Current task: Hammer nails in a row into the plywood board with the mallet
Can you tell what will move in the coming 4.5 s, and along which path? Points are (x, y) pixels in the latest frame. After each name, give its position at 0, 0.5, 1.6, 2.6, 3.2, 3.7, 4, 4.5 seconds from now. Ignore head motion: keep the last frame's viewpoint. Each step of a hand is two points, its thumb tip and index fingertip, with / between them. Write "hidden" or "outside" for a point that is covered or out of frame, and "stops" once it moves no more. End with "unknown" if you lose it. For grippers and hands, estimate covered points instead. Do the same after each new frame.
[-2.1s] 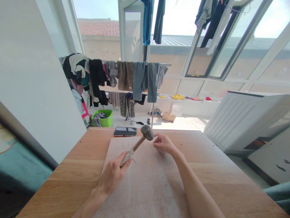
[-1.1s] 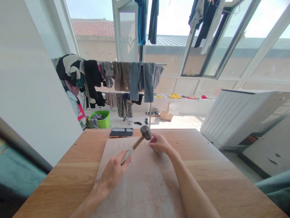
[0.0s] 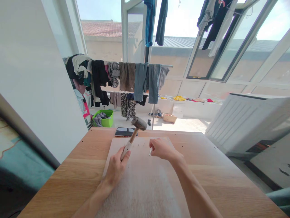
rubber mallet with worn white handle: (130, 142) (131, 143) (133, 144) (143, 152) (144, 147) (145, 148) (153, 160) (156, 167)
steel nail: (150, 152) (149, 152) (161, 143) hidden (161, 145) stops
left hand: (130, 150)/(129, 149) (131, 152)/(130, 150) (131, 153)/(131, 151) (138, 160)/(139, 157) (140, 155)/(142, 152) (141, 157)/(142, 151) (143, 165)/(146, 157) (146, 170)/(151, 163)
right hand: (155, 153)/(151, 150) (154, 154)/(148, 152) (159, 142)/(159, 142) (158, 143)/(157, 140) (157, 142)/(156, 139) (158, 142)/(157, 139) (174, 138)/(172, 133) (183, 127)/(180, 122)

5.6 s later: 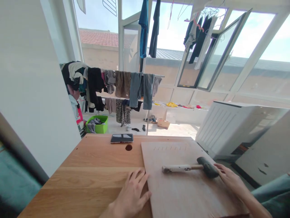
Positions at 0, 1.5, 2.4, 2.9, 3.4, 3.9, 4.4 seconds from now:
plywood board: (184, 177) (140, 181) stops
left hand: (149, 193)/(150, 175) (112, 169)/(111, 169) (130, 141)/(130, 139) (132, 146)/(132, 145) (132, 146)/(132, 146) (130, 148)/(132, 146) (131, 150)/(133, 146)
right hand: (215, 166)/(212, 166) (186, 176)/(181, 170) (151, 138)/(150, 132) (154, 140)/(149, 135) (152, 143)/(148, 139) (151, 144)/(148, 140) (150, 149)/(148, 141)

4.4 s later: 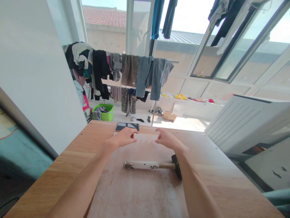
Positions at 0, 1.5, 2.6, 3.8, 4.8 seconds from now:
left hand: (136, 140)/(138, 136) (139, 139)/(141, 141) (140, 137)/(141, 138) (138, 144)/(140, 145) (140, 145)/(140, 145)
right hand: (157, 141)/(154, 132) (153, 138)/(145, 132) (150, 140)/(143, 134) (148, 145)/(138, 138) (145, 143)/(137, 137)

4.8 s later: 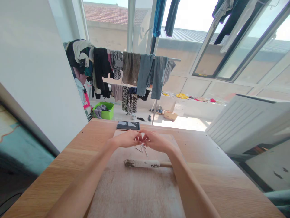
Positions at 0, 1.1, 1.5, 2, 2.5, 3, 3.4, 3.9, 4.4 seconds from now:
rubber mallet with worn white handle: (157, 163) (157, 163) (157, 163) (157, 163) (157, 164) (156, 166) (155, 165) (153, 163) (151, 163)
plywood board: (145, 173) (145, 173) (145, 173) (145, 173) (145, 173) (145, 173) (145, 173) (145, 173) (143, 166)
left hand: (141, 143)/(140, 144) (147, 142)/(143, 143) (150, 141)/(149, 139) (143, 138)/(143, 136) (138, 167)/(137, 161) (138, 178)/(135, 178) (144, 181)/(140, 189) (139, 181)/(139, 183) (137, 182)/(141, 170)
right hand: (146, 142)/(138, 136) (145, 139)/(139, 135) (148, 138)/(140, 134) (148, 136)/(143, 131) (160, 122)/(156, 116) (164, 121)/(159, 114) (166, 123)/(161, 116) (160, 127)/(157, 121) (166, 126)/(162, 119)

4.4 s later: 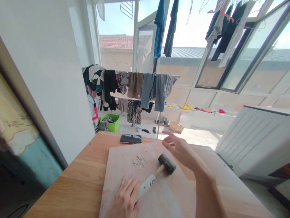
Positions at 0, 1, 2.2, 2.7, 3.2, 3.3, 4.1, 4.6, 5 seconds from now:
rubber mallet with worn white handle: (152, 179) (111, 186) (100, 182) (100, 182) (151, 186) (151, 188) (173, 184) (170, 185) (169, 187)
plywood board: (142, 179) (109, 186) (103, 183) (132, 192) (146, 192) (149, 191) stops
left hand: (137, 197)/(142, 185) (84, 205)/(95, 189) (66, 172)/(72, 163) (101, 182)/(104, 172) (121, 187)/(122, 181) (121, 187)/(122, 181) (121, 194)/(125, 180) (124, 192)/(127, 182) (129, 192)/(131, 182)
right hand: (163, 141)/(161, 134) (164, 143)/(163, 137) (141, 150)/(138, 142) (149, 181)/(146, 171) (150, 185)/(150, 186) (151, 184)/(152, 188) (163, 184)/(165, 175) (160, 185)/(165, 174) (160, 184)/(162, 176)

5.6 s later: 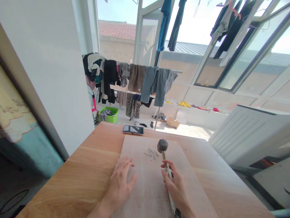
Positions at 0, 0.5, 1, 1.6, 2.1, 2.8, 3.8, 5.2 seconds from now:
rubber mallet with worn white handle: (169, 172) (169, 172) (177, 171) (188, 168) (189, 173) (189, 173) (191, 169) (191, 170)
left hand: (133, 174)/(135, 168) (133, 175)/(135, 170) (146, 173)/(146, 159) (177, 180)/(180, 171) (171, 161)/(170, 160) (170, 151)/(170, 151) (172, 146)/(174, 146) (173, 148)/(174, 145)
right hand: (162, 169)/(162, 164) (162, 170)/(162, 165) (170, 163)/(172, 159) (178, 152)/(179, 153) (178, 152)/(179, 157) (179, 151)/(179, 155) (185, 151)/(181, 148) (185, 151)/(181, 150)

